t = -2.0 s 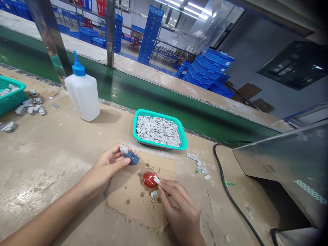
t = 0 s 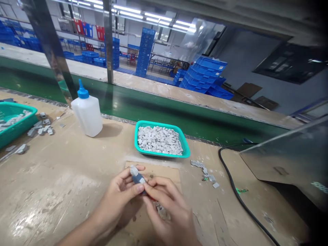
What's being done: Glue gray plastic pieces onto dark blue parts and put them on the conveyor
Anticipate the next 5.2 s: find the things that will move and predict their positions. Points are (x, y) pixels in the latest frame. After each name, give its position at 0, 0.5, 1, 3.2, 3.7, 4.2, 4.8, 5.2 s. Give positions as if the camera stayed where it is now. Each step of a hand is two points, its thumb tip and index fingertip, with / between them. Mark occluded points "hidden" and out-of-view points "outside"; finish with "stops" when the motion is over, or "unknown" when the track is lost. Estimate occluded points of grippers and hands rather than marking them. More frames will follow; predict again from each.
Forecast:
dark blue part with gray tip: (137, 178) (134, 119) (137, 110) (54, 88) stops
dark blue part with gray tip: (248, 141) (248, 141) (248, 141) hidden hidden (148, 181) (130, 166) (138, 167)
left hand: (145, 182)/(144, 168) (146, 116)/(148, 111) (144, 113)/(143, 107) unknown
right hand: (150, 194)/(142, 187) (188, 157)/(179, 153) (179, 150)/(173, 149) (289, 139)/(294, 137) unknown

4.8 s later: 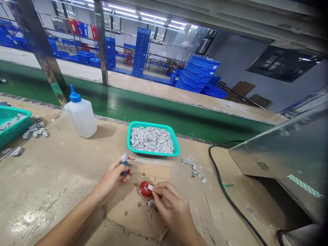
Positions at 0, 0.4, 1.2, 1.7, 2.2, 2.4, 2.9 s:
dark blue part with gray tip: (125, 165) (131, 166) (140, 175) (142, 179) (128, 157) (119, 122) hidden
small gray plastic piece: (150, 187) (151, 186) (157, 178) (148, 180) hidden hidden hidden
left hand: (129, 166)/(134, 159) (134, 165)/(137, 160) (144, 180)/(141, 172) (146, 184)/(143, 175) (131, 151)/(135, 147) (124, 121)/(127, 117) (136, 110)/(134, 105)
right hand: (158, 192)/(152, 195) (160, 190)/(154, 192) (161, 183)/(157, 180) (153, 183)/(148, 182) (151, 177)/(146, 164) (174, 156)/(168, 151) (163, 146)/(160, 146)

